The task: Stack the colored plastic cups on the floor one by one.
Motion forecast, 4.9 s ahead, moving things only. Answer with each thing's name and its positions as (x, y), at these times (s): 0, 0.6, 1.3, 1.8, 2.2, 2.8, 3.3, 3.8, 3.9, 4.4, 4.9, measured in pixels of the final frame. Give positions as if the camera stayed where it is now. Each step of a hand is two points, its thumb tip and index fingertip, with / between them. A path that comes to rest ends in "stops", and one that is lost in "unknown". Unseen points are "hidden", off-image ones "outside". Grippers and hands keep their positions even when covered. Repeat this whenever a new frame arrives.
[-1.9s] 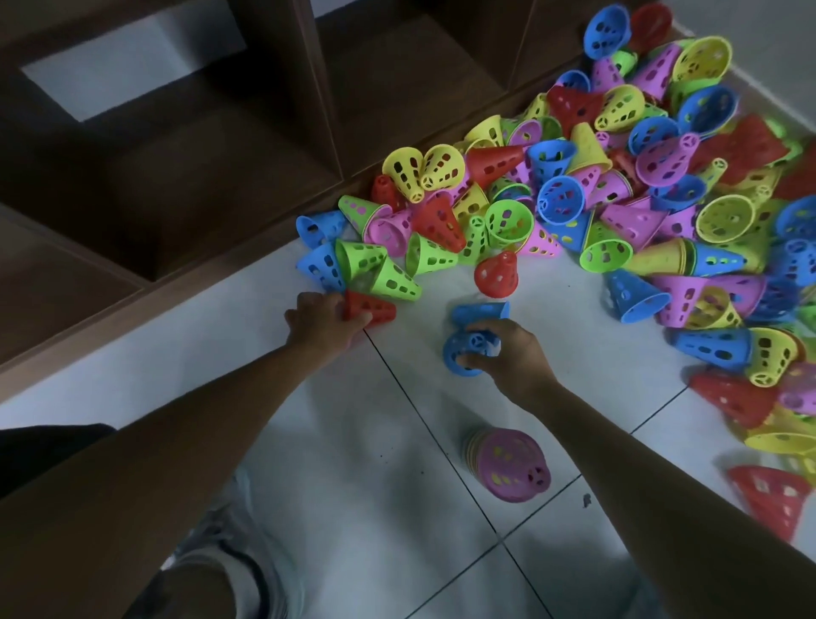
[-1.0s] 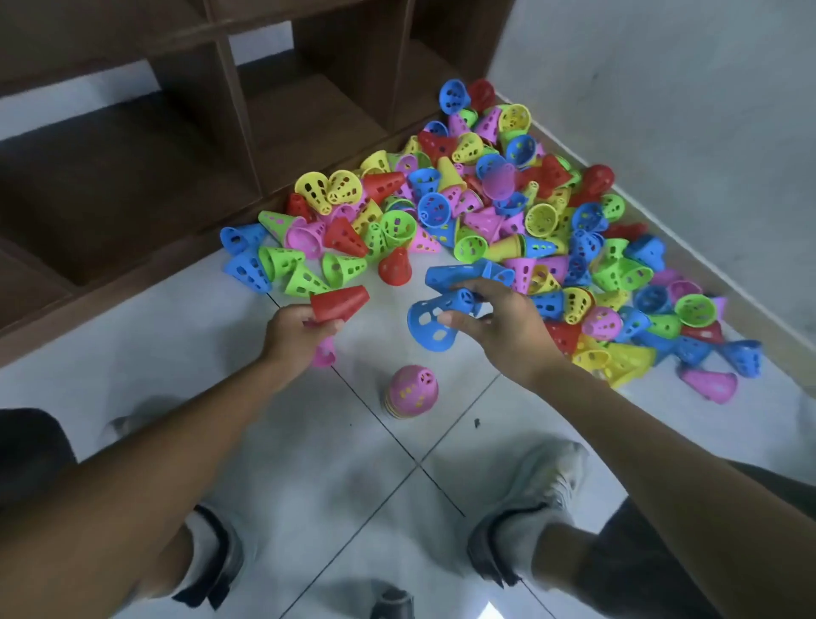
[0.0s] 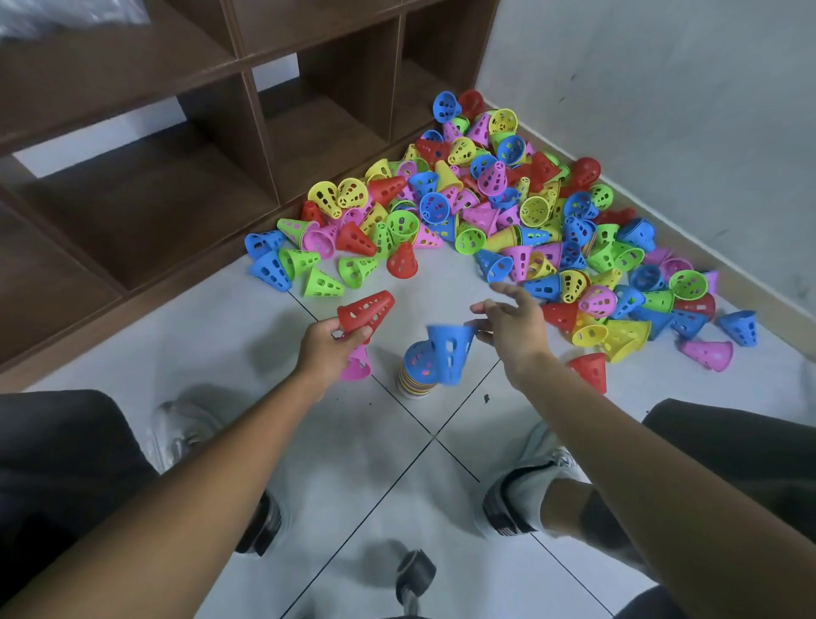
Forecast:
red plastic cup: (366, 313) (372, 315) (381, 299) (431, 287) (455, 296) (427, 361) hidden hidden hidden hidden hidden
pink plastic cup: (356, 364) (363, 367) (373, 351) (407, 339) (391, 301) (421, 312) (429, 359) stops
blue plastic cup: (450, 351) (441, 320) (433, 353) (427, 358) (427, 358) hidden hidden hidden hidden hidden hidden
left hand: (369, 328)/(366, 328) (374, 330)/(371, 331) (385, 313)/(385, 314) (428, 311)/(424, 303) (410, 289)/(389, 280) (437, 309)/(425, 286) (433, 366)/(432, 339) (380, 297)/(375, 293) (367, 289)/(361, 282) (344, 285)/(328, 264) (357, 277)/(344, 269)
right hand: (494, 309)/(491, 292) (456, 321)/(459, 322) (461, 354)/(454, 354) (451, 278)/(453, 280) (474, 286)/(480, 282) (469, 308)/(469, 309) (476, 314)/(472, 316) (438, 279)/(438, 277) (425, 274)/(428, 265) (406, 264)/(414, 218) (388, 256)/(401, 222)

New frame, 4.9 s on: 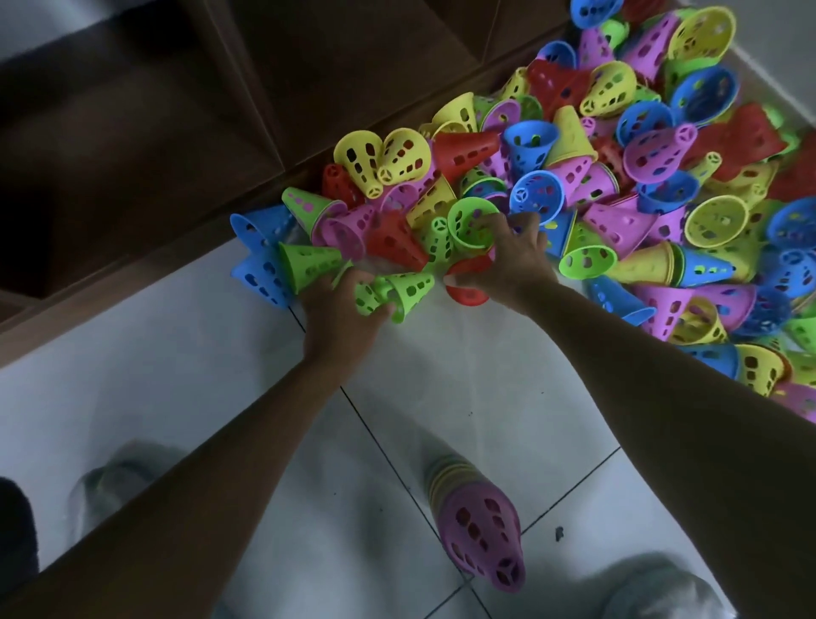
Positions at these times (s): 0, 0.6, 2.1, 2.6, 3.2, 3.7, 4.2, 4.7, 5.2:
green plastic cup: (362, 295) (382, 277) (460, 368) (385, 403) (342, 389) (291, 464) (318, 574) (415, 591) (481, 602)
green plastic cup: (408, 291) (426, 282) (535, 364) (471, 418) (436, 401) (395, 459) (420, 535) (502, 500) (572, 540)
green plastic cup: (473, 222) (478, 225) (760, 358) (809, 560) (551, 536) outside outside outside outside
red plastic cup: (468, 279) (472, 281) (662, 434) outside outside outside outside hidden hidden
yellow plastic cup: hidden hidden hidden (603, 366) (675, 414) stops
left hand: (392, 306)/(373, 290) (423, 287)/(406, 297) (520, 351)/(501, 351) (480, 415)/(447, 417) (431, 448)/(390, 388) (365, 503)/(345, 467) (398, 597)/(394, 605) (466, 581)/(489, 589) outside/(509, 553)
right hand: (446, 277)/(478, 217) (458, 255)/(486, 234) (726, 343)/(713, 365) (717, 522)/(724, 515) (511, 520)/(535, 506) (645, 560)/(580, 550) (560, 552)/(526, 597) outside/(628, 597) outside

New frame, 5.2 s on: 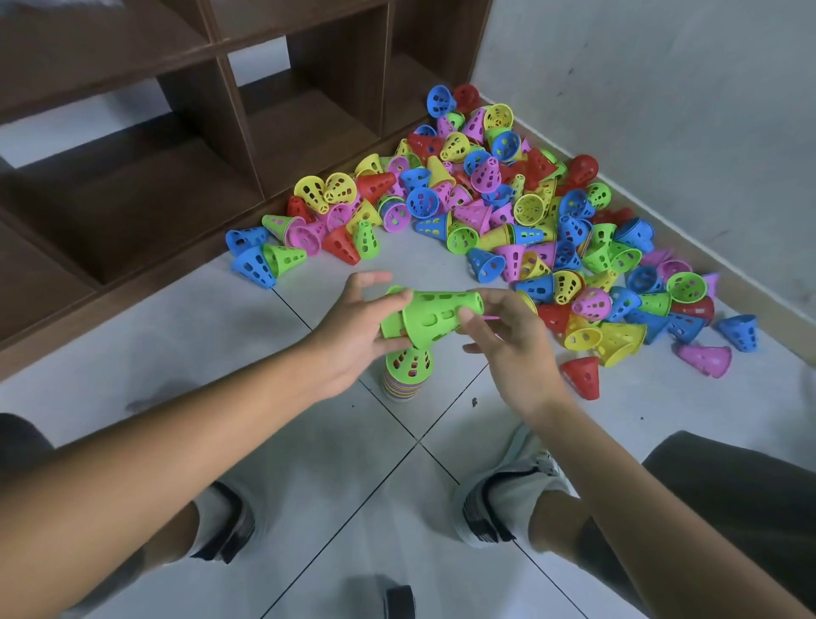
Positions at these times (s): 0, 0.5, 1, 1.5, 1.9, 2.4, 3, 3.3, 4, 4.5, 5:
green plastic cup: (394, 316) (418, 319) hidden hidden hidden hidden hidden hidden hidden hidden hidden
green plastic cup: (440, 314) (445, 322) (444, 325) (409, 362) stops
pink plastic cup: (495, 318) (495, 318) (495, 318) (495, 318) (495, 318) (481, 314) (459, 315) (445, 285) (459, 237) (463, 286) (418, 312)
yellow plastic cup: (527, 303) (527, 303) (527, 303) (527, 303) (527, 303) (502, 306) (481, 315) (472, 289) (497, 254) hidden hidden
green plastic cup: (284, 259) (284, 259) (284, 259) (284, 259) (284, 259) (295, 257) (284, 281) (281, 271) (339, 257) (381, 255) (374, 260)
blue plastic cup: (254, 267) (254, 267) (254, 267) (254, 267) (254, 267) (244, 258) (242, 258) (237, 252) (325, 294) (374, 307) (367, 313)
left hand: (408, 294)/(398, 283) (418, 287)/(446, 297) (405, 304)/(415, 316) (343, 293)/(344, 298) (306, 271)/(298, 255) (297, 278)/(292, 245) (283, 297)/(285, 271) (287, 288)/(293, 262) (354, 263)/(351, 254) (395, 243)/(393, 251) (389, 246)/(389, 255)
right hand: (464, 308)/(468, 300) (469, 317)/(469, 302) (408, 344)/(473, 271) (442, 308)/(448, 291) (489, 300)/(509, 282) (480, 314)/(492, 301) (466, 312)/(469, 309) (457, 283)/(458, 283) (485, 234)/(480, 235) (494, 284)/(491, 270) (440, 328)/(429, 324)

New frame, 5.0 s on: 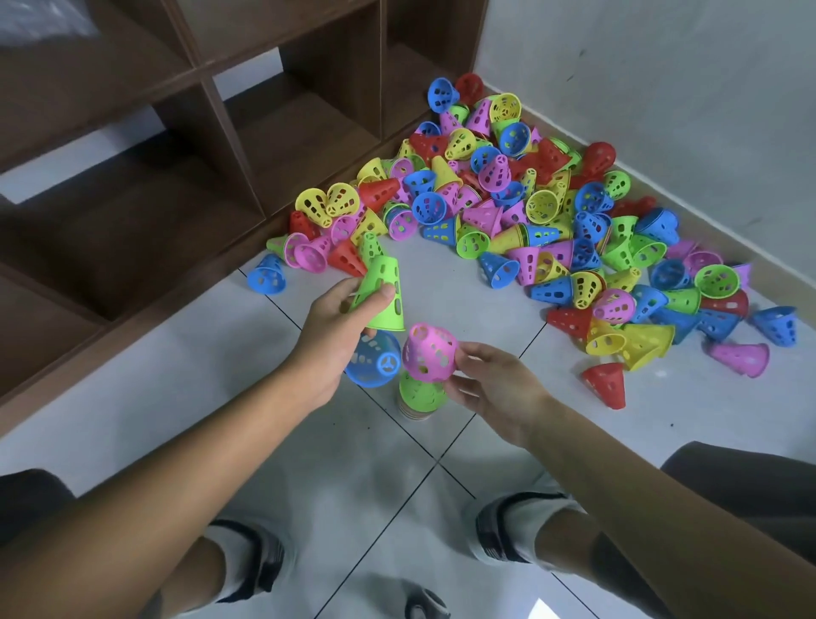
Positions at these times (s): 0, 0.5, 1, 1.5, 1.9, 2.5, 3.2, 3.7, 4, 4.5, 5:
pink plastic cup: (430, 352) (425, 390) (425, 390) (425, 390) hidden hidden hidden hidden hidden hidden hidden
green plastic cup: (380, 294) (394, 299) (440, 310) (483, 307) (457, 345) (425, 387) stops
blue plastic cup: (375, 360) (385, 364) (429, 374) (432, 361) (425, 384) hidden hidden hidden hidden hidden hidden
green plastic cup: (370, 248) (370, 248) (370, 248) (370, 248) (370, 248) (370, 248) (370, 248) (377, 253) (381, 259) (389, 281) (396, 299)
red plastic cup: (345, 258) (345, 258) (345, 258) (345, 258) (345, 258) (345, 258) (345, 258) (362, 264) (366, 275) (370, 292) (370, 309)
blue plastic cup: (498, 269) (498, 269) (498, 269) (498, 269) (498, 269) (498, 269) (498, 269) (495, 265) (493, 265) (492, 284) (475, 304)
pink plastic cup: (525, 264) (525, 264) (525, 264) (525, 264) (525, 264) (525, 264) (525, 264) (525, 254) (522, 262) (515, 276) (509, 290)
left hand: (395, 285)/(395, 289) (409, 295)/(406, 300) (417, 273)/(454, 293) (429, 328)/(442, 332) (415, 333)/(422, 344) (381, 307)/(388, 312) (364, 255)/(353, 228) (384, 258)/(364, 242) (390, 263)/(372, 252) (393, 281)/(378, 284) (395, 300)/(386, 297)
right hand: (455, 357)/(442, 353) (464, 328)/(461, 326) (437, 318)/(443, 291) (479, 313)/(492, 286) (451, 355)/(468, 322) (460, 327)/(463, 314) (497, 269)/(514, 244) (483, 275)/(509, 253) (479, 279)/(503, 255) (490, 279)/(506, 277) (463, 321)/(496, 290)

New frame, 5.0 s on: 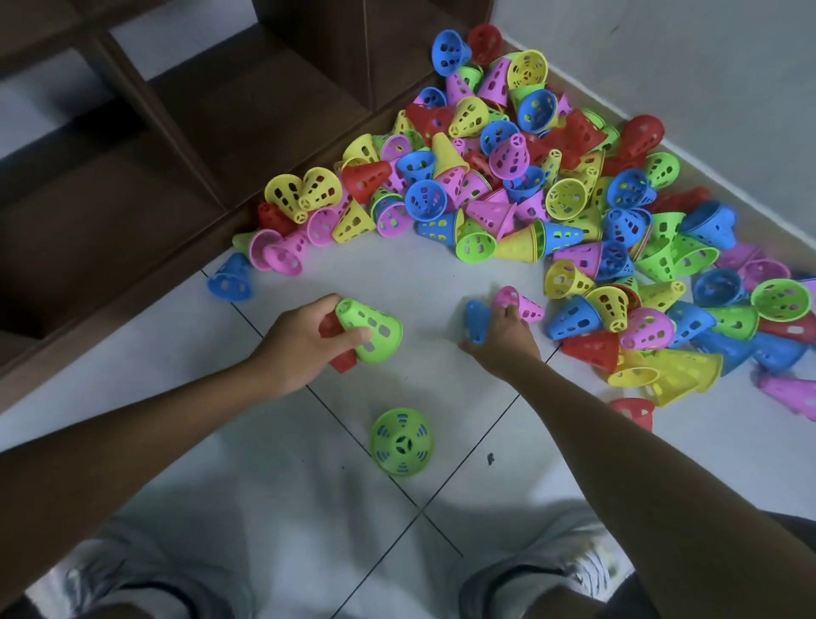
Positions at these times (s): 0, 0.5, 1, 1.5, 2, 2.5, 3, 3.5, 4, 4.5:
green plastic cup: (370, 331) (372, 348) (388, 445) (393, 484) (393, 484) hidden hidden hidden hidden hidden
red plastic cup: (337, 342) (319, 354) (360, 419) (359, 419) (391, 455) (394, 516) (394, 516) (394, 516) hidden hidden
blue plastic cup: (477, 320) (481, 288) (516, 350) (513, 368) (531, 380) (509, 407) (450, 439) (394, 465) (399, 509) (399, 509)
pink plastic cup: (519, 304) (510, 268) (565, 302) (561, 320) (567, 334) (543, 346) (488, 351) (549, 342) (445, 383) (400, 404)
left hand: (368, 332)/(357, 327) (375, 346)/(352, 338) (405, 456)/(360, 417) (409, 459)/(407, 376) (427, 477)/(435, 426) (426, 437)/(426, 395) (424, 391)/(413, 394) (393, 449)/(399, 415) (456, 486)/(448, 377) (379, 479)/(352, 449)
right hand: (460, 342)/(503, 303) (452, 311)/(495, 284) (480, 393)/(527, 341) (469, 404)/(513, 373) (490, 411)/(526, 390) (466, 452)/(513, 397) (414, 525)/(468, 384) (521, 405)/(525, 389) (521, 396)/(484, 447) (553, 399)/(507, 423)

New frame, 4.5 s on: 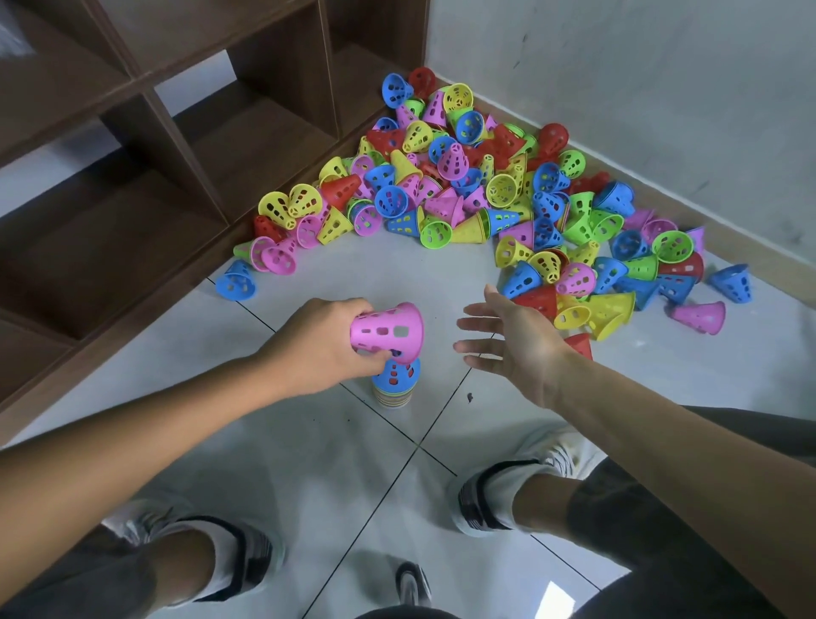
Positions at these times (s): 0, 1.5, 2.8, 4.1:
pink plastic cup: (389, 332) (393, 369) stops
green plastic cup: (435, 232) (435, 232) (419, 227) (311, 216)
blue cup with yellow cup nested inside: (404, 223) (404, 223) (402, 238) (322, 281)
blue plastic cup: (520, 279) (520, 279) (504, 277) (449, 254)
yellow plastic cup: (513, 251) (513, 251) (524, 181) (411, 37)
left hand: (380, 357)/(358, 343) (413, 244)/(406, 216) (407, 235)/(389, 243) (311, 234)/(296, 266)
right hand: (488, 288)/(463, 315) (501, 286)/(518, 234) (500, 291)/(514, 259) (430, 267)/(462, 236)

